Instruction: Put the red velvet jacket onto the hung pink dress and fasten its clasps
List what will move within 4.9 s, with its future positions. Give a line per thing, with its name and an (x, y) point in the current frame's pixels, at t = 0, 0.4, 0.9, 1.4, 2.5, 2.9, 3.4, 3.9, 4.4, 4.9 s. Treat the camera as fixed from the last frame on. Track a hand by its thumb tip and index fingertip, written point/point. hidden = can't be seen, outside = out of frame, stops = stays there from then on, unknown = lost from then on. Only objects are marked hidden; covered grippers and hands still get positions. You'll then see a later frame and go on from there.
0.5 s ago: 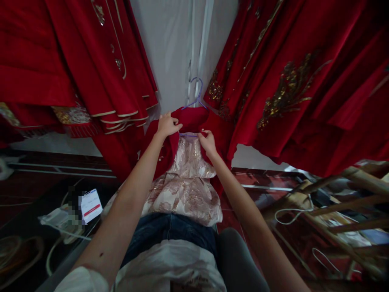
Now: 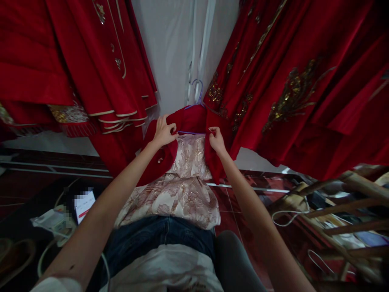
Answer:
red velvet jacket: (167, 150) (181, 124) (187, 141) (186, 145) (186, 144) (187, 144) (185, 128) (184, 134) stops
left hand: (177, 135)/(175, 133) (179, 133)/(178, 130) (186, 134)/(184, 129) (187, 135)/(186, 132) (189, 133)/(189, 133) (190, 134)/(190, 134) (192, 134)/(195, 133) (190, 145)/(192, 144) (170, 145)/(165, 140) (169, 144)/(170, 140)
right hand: (211, 134)/(210, 130) (198, 134)/(198, 129) (190, 132)/(191, 130) (191, 130)/(191, 131) (191, 132)/(193, 128) (191, 131)/(193, 128) (194, 136)/(196, 129) (208, 139)/(209, 136) (173, 143)/(175, 138) (171, 141)/(170, 139)

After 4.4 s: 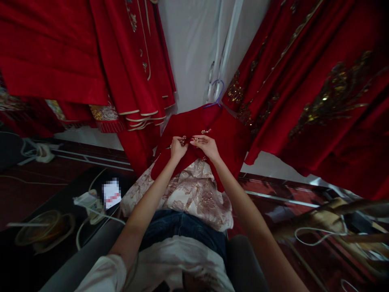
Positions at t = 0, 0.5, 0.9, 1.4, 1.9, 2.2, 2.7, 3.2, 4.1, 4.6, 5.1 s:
red velvet jacket: (201, 134) (201, 134) (201, 135) (200, 134) (199, 140) stops
left hand: (187, 144)/(183, 140) (187, 143)/(187, 140) (187, 143)/(188, 140) (185, 154)/(185, 146) (182, 160)/(181, 156) (182, 163)/(182, 159) (181, 164)/(182, 159) (183, 162)/(184, 160) stops
right hand: (191, 143)/(193, 138) (189, 141)/(188, 139) (191, 140)/(188, 138) (194, 143)/(192, 141) (202, 166)/(198, 160) (206, 162)/(205, 154) (203, 161)/(205, 155) (206, 159)/(206, 158) (188, 161)/(188, 161) (188, 158)/(189, 159) (188, 158)/(189, 157)

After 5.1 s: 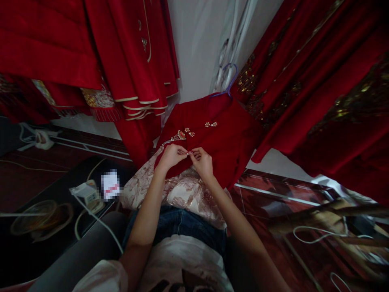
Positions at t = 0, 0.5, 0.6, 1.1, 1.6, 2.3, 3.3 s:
left hand: (187, 155)/(188, 154) (185, 157)/(185, 151) (188, 157)/(186, 152) (190, 155)/(186, 153) (190, 158)/(187, 156) (189, 134)/(192, 134) (217, 126)/(215, 126)
right hand: (191, 153)/(192, 152) (214, 151)/(214, 149) (213, 151)/(212, 149) (205, 154)/(204, 151) (200, 159)/(198, 155) (205, 158)/(204, 150) (210, 158)/(209, 156)

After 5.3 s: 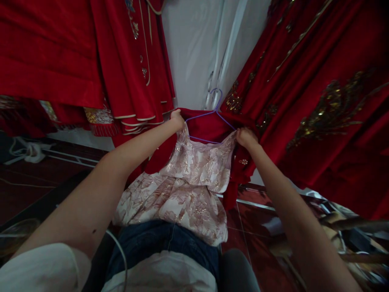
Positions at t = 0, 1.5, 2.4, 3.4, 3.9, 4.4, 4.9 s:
red velvet jacket: (205, 130) (158, 161) stops
left hand: (192, 127)/(192, 123) (182, 121)/(183, 123) (211, 149)/(209, 151) (210, 154)/(210, 155) (186, 132)/(185, 134) (167, 132)/(168, 134) (187, 121)/(186, 122)
right hand: (239, 130)/(239, 133) (243, 135)/(242, 136) (237, 141)/(235, 140) (253, 134)/(251, 136) (242, 128)/(241, 136) stops

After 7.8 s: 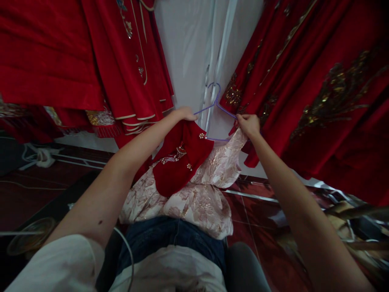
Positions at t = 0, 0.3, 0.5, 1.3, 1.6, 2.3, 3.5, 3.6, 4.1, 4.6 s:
red velvet jacket: (181, 158) (181, 157) (180, 154) (186, 149) (183, 149) (182, 151) (179, 154) (177, 155) (174, 158) (202, 148)
right hand: (238, 116)/(236, 123) (240, 116)/(237, 123) (238, 116)/(236, 123) (216, 124)/(218, 126) (213, 124)/(215, 123) (262, 121)/(257, 116) (274, 125)/(267, 121) (269, 123)/(263, 120) (241, 130)/(246, 133) (203, 136)/(207, 133)

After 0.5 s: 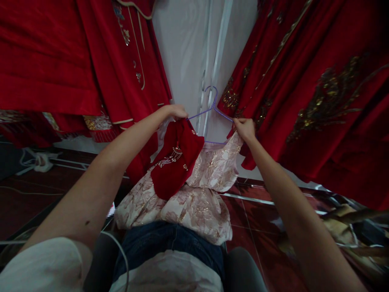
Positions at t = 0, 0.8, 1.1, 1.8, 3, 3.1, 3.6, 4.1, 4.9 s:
red velvet jacket: (177, 158) (183, 153) (179, 152) (178, 156) (176, 159) (173, 160) (170, 163) (197, 152) (197, 157)
left hand: (186, 120)/(184, 121) (204, 120)/(204, 122) (199, 123)/(203, 122) (185, 124)/(190, 119) (187, 129)/(188, 122) (186, 128)/(188, 126) (178, 132)/(182, 128) (194, 140)/(198, 136) (199, 142)/(202, 139)
right hand: (235, 120)/(233, 126) (213, 127)/(215, 130) (210, 128)/(212, 127) (259, 124)/(254, 119) (271, 128)/(264, 124) (266, 127)/(260, 123) (239, 133)/(243, 136) (200, 140)/(204, 137) (205, 143)/(206, 136)

